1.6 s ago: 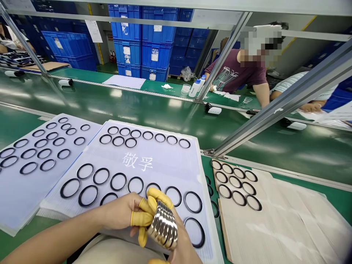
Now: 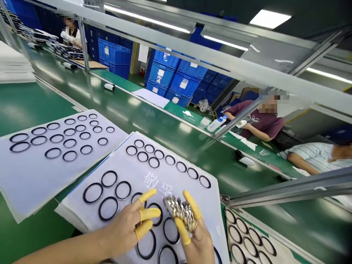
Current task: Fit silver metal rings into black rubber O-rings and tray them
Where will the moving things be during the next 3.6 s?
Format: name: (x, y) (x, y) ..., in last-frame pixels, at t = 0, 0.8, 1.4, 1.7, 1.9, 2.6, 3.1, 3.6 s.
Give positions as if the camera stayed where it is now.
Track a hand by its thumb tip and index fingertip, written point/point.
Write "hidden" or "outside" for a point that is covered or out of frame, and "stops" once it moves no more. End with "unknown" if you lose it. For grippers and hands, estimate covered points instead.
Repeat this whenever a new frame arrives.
first stack of silver rings: (179, 210) (200, 185) (182, 182) (127, 162) (129, 163) (148, 175) hidden hidden
silver and black ring: (109, 178) (109, 178) (109, 178) (109, 178) (109, 178) (109, 178) (109, 179) (121, 179)
left hand: (147, 222)/(160, 219) (129, 217)/(140, 212) (131, 225)/(141, 218) (121, 229)/(129, 220) (111, 228)/(121, 217) (94, 207)/(105, 200) (107, 186)/(104, 188) (112, 179)/(110, 187)
right hand: (177, 218)/(172, 207) (196, 188)/(194, 189) (178, 182)/(173, 180) (126, 169)/(124, 167) (126, 167)/(125, 163) (149, 184)/(148, 178) (124, 194)/(119, 198) (160, 215)/(155, 216)

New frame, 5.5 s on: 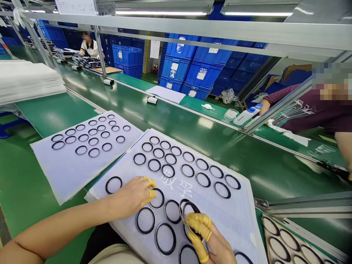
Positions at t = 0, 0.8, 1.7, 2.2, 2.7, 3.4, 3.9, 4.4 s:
second stack of silver rings: hidden (204, 219) hidden hidden (230, 258) outside outside outside
silver and black ring: (156, 198) (163, 193) (174, 217) hidden hidden hidden hidden hidden
silver and black ring: hidden hidden hidden (204, 229) (201, 226) (238, 258) outside outside
left hand: (149, 198)/(156, 200) (158, 189)/(156, 198) (168, 208)/(169, 218) (193, 233)/(186, 235) (192, 225)/(193, 234) (227, 244)/(217, 254) (229, 250)/(214, 256) (219, 260)/(212, 257)

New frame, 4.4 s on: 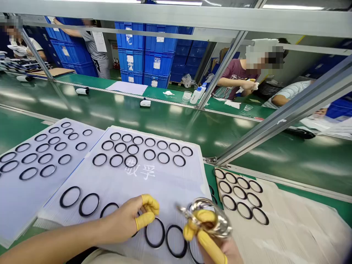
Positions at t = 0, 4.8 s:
second stack of silver rings: (207, 218) (158, 244)
left hand: (157, 217)/(156, 216) (150, 240)/(165, 237)

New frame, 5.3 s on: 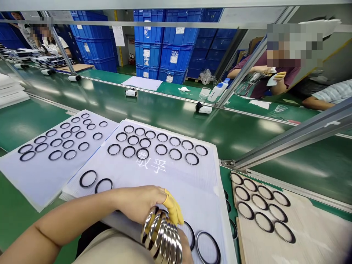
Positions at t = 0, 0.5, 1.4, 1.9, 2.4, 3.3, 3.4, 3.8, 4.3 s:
second stack of silver rings: (162, 236) (171, 237) (170, 236) (176, 239) (180, 236) (180, 227) (179, 224) (181, 226) (175, 222)
left hand: (169, 233)/(172, 232) (151, 249)/(149, 256) outside/(137, 254) outside outside (183, 244)/(179, 246) (182, 241)/(178, 244) (183, 243)/(180, 250) (183, 230)/(172, 245)
right hand: (160, 238)/(155, 230) (152, 239)/(150, 219) (152, 244)/(147, 234) (167, 227)/(155, 234) (160, 260)/(162, 213) (169, 255)/(168, 206) (174, 255)/(171, 212) (184, 243)/(171, 237) unknown

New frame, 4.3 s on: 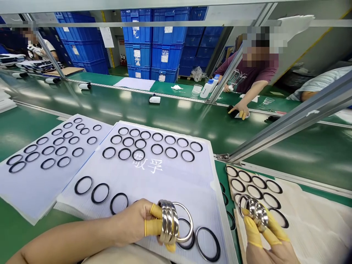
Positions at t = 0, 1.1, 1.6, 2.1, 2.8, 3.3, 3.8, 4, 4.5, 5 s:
second stack of silver rings: (172, 222) (175, 229) (176, 235) (177, 236) (175, 240) (185, 244) (180, 240) (181, 239) (177, 233) (179, 238)
left hand: (179, 229)/(170, 246) (169, 226)/(160, 242) (162, 227)/(156, 240) (161, 231)/(150, 234) outside outside (180, 241)/(158, 240) (181, 240)/(163, 242) (172, 225)/(170, 238) (169, 224)/(176, 238)

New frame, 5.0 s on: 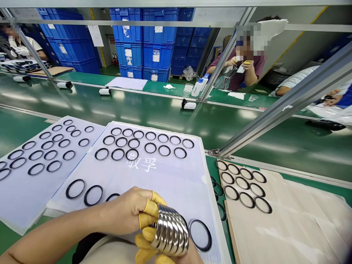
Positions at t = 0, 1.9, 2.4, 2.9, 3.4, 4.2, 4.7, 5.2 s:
second stack of silver rings: (171, 231) (173, 235) (167, 235) (168, 237) (172, 238) (169, 226) (168, 230) (166, 231)
right hand: outside/(142, 229) (178, 255)/(154, 206) outside/(156, 200) outside/(151, 203) (162, 262)/(156, 203) (167, 244)/(151, 226) outside/(140, 228) (151, 251)/(141, 237)

